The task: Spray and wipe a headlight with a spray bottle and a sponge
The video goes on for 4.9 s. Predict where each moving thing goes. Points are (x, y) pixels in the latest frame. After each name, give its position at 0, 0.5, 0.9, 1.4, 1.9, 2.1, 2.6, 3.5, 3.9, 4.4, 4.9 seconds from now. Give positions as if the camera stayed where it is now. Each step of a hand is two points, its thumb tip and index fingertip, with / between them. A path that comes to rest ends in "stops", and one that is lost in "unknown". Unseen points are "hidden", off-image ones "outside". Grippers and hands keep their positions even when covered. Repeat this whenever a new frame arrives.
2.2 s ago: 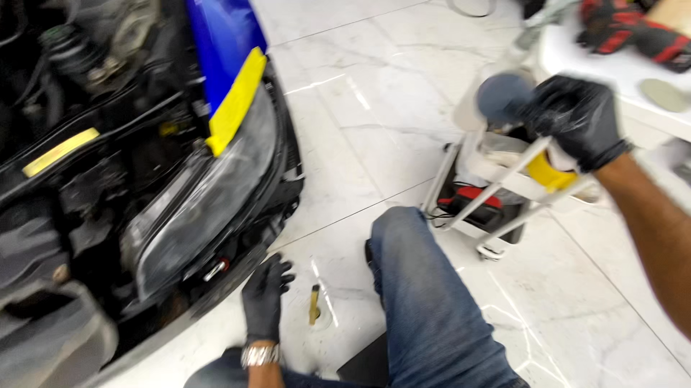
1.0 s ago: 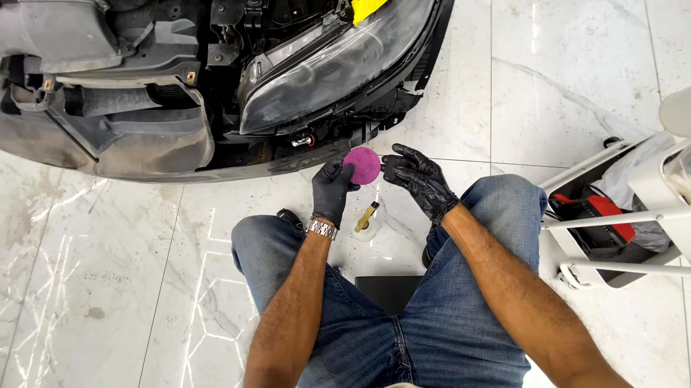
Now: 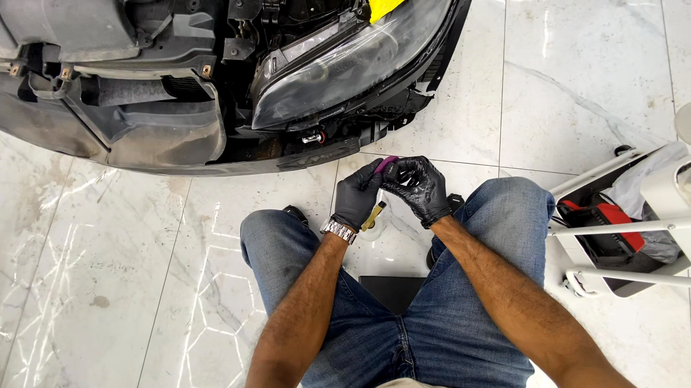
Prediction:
purple and grey sanding sponge pad: (385, 165) (389, 166) (385, 166) (390, 167) (384, 166) (385, 170) (380, 172) (439, 143) (434, 137) (433, 137) (426, 142)
white spray bottle with gold trigger head: (371, 223) (371, 223) (371, 223) (371, 223) (371, 223) hidden hidden (388, 230) (387, 225) (344, 208) (298, 210)
left hand: (380, 172)/(384, 159) (386, 177)/(389, 162) (393, 170)/(386, 159) (397, 172)/(387, 156) (395, 166)/(385, 159) (396, 170)/(385, 163) (391, 173)/(381, 165) (395, 229)/(380, 214) (392, 203)/(378, 206) (333, 142)/(325, 138) (300, 129)/(298, 137)
right hand: (380, 183)/(395, 166) (379, 183)/(395, 169) (379, 189)/(405, 151) (377, 193)/(393, 160) (386, 181)/(393, 161) (387, 181)/(406, 143) (387, 189)/(391, 165) (426, 159)/(443, 146) (422, 155)/(439, 140) (422, 153)/(441, 138) (417, 160)/(432, 144)

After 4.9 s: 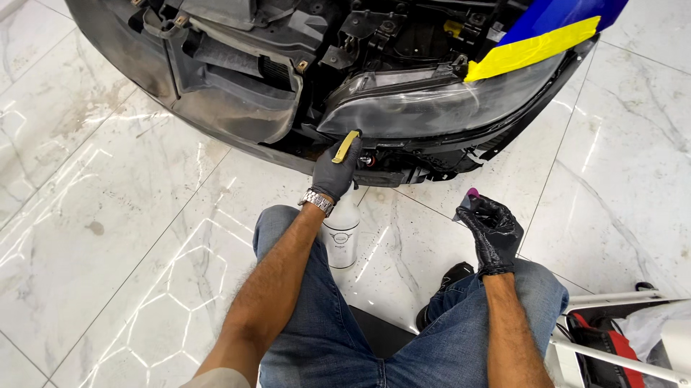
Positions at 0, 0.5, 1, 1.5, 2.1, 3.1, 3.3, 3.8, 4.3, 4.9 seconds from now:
purple and grey sanding sponge pad: (470, 198) (468, 199) (474, 193) (488, 188) (525, 191) (506, 126) (526, 100) (534, 84) (448, 115) (463, 118)
white spray bottle with gold trigger head: (342, 210) (340, 208) (364, 208) (382, 203) (452, 184) (377, 200) (367, 192) (365, 166) (362, 175) (363, 172)
left hand: (363, 140)/(356, 147) (360, 141)/(354, 147) (388, 140)/(377, 133) (387, 135)/(380, 144) (502, 123)/(479, 129) (390, 157)/(380, 158) (377, 161)/(369, 162) (368, 140)/(357, 137) (374, 152)/(361, 146) (370, 160)/(367, 142)
right hand: (455, 211)/(475, 202) (455, 212)/(475, 202) (459, 204)/(481, 196) (475, 197)/(496, 188) (513, 196)/(534, 193) (493, 137)/(522, 138) (517, 103)/(536, 109) (444, 123)/(463, 128) (437, 123)/(457, 119) (444, 127)/(469, 126)

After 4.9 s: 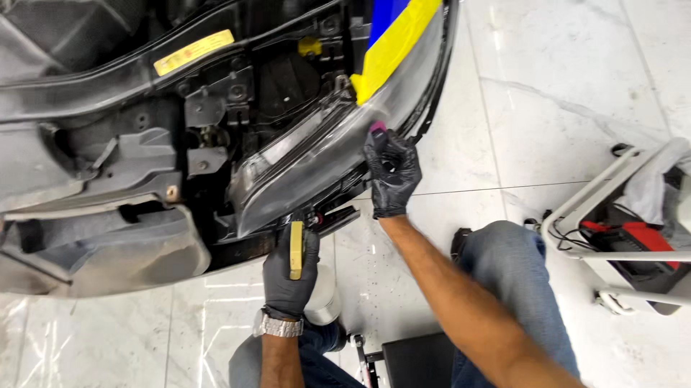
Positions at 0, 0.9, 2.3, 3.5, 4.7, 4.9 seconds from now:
purple and grey sanding sponge pad: (377, 130) (402, 130) (441, 7) (431, 35) (427, 52) (398, 91)
white spray bottle with gold trigger head: (314, 289) (329, 279) (347, 256) (319, 272) (309, 272) (308, 268)
left hand: (313, 237)/(298, 217) (328, 241)/(322, 233) (349, 228)/(343, 217) (331, 235)/(321, 204) (330, 234)/(317, 215) (331, 232)/(317, 213)
right hand: (364, 149)/(388, 136) (391, 135)/(405, 135) (475, 27)/(468, 38) (431, 8)/(451, 17) (437, 12)/(442, 39) (408, 66)/(417, 80)

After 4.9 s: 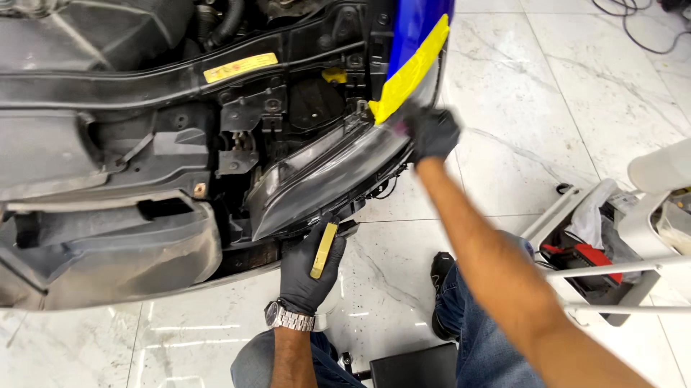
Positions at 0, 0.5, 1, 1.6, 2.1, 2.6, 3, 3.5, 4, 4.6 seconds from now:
purple and grey sanding sponge pad: (401, 125) (400, 132) (426, 121) (411, 142) (386, 154) (421, 120) (422, 100) (430, 87) (414, 116) (421, 117)
white spray bottle with gold trigger head: (320, 276) (327, 270) (337, 274) (337, 270) (339, 271) (342, 272) (339, 266) (340, 261) (345, 268) (342, 263)
left hand: (343, 242)/(329, 224) (349, 241)/(339, 223) (356, 240)/(350, 222) (353, 236)/(347, 220) (354, 235)/(348, 212) (358, 240)/(352, 215) (356, 237)/(347, 217) (362, 235)/(358, 219) (364, 238)/(364, 223) (370, 238)/(359, 222)
right hand: (410, 106)/(416, 118) (425, 142)/(418, 152) (431, 99)/(440, 102) (420, 122)/(422, 131) (383, 162)/(394, 160) (422, 117)/(430, 119) (440, 113)/(438, 121) (427, 63)/(433, 77) (410, 121)/(421, 124) (408, 93)/(423, 102)

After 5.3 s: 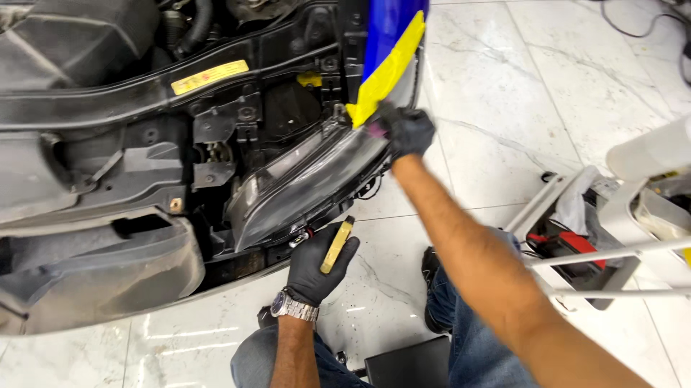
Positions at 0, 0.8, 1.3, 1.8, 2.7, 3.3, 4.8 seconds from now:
purple and grey sanding sponge pad: (376, 128) (395, 124) (401, 95) (400, 128) (395, 109) (374, 138) (393, 110)
white spray bottle with gold trigger head: (331, 262) (331, 264) (336, 264) (335, 276) (354, 269) stops
left hand: (357, 239)/(346, 227) (354, 242)/(348, 227) (360, 244)/(355, 227) (357, 250)/(351, 233) (376, 257)/(370, 232) (376, 255)/(369, 231) (372, 250)/(367, 233)
right hand: (382, 101)/(394, 115) (409, 127)/(408, 143) (416, 108)/(421, 120) (398, 132)/(403, 140) (391, 120)/(408, 111) (379, 149)/(393, 140) (391, 123)/(403, 113)

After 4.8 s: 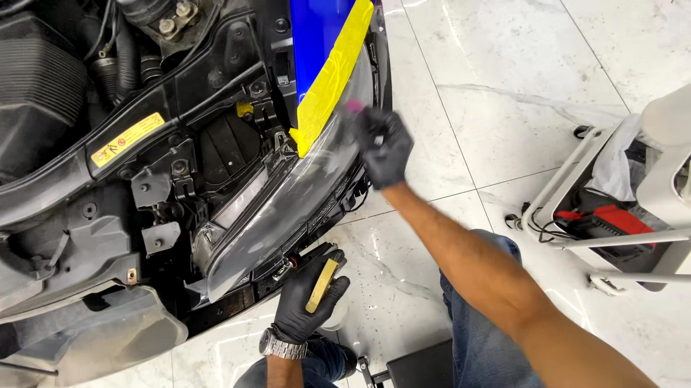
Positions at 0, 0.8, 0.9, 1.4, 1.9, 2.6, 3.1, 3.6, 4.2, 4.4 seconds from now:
purple and grey sanding sponge pad: (354, 109) (364, 86) (377, 86) (377, 73) (362, 83) (319, 159) (332, 150) (367, 109) (310, 169) (330, 138)
white spray bottle with gold trigger head: (326, 300) (328, 291) (328, 289) (329, 290) (317, 294) (302, 316) (286, 344) (290, 340) stops
left hand: (346, 277)/(341, 256) (349, 271)/(345, 253) (350, 272)/(346, 253) (351, 271)/(347, 251) (341, 274)/(337, 253) (329, 292)/(320, 274) (299, 314)/(299, 294) (303, 310)/(298, 287) (307, 303)/(294, 283) (307, 306)/(295, 285)
right hand: (355, 124)/(367, 110) (365, 94)/(373, 89) (373, 79)/(381, 79) (374, 53)/(386, 52) (362, 83)/(375, 77) (320, 168)/(338, 158) (334, 167)/(346, 159) (359, 122)/(374, 123) (311, 177)/(322, 165) (321, 155)/(334, 147)

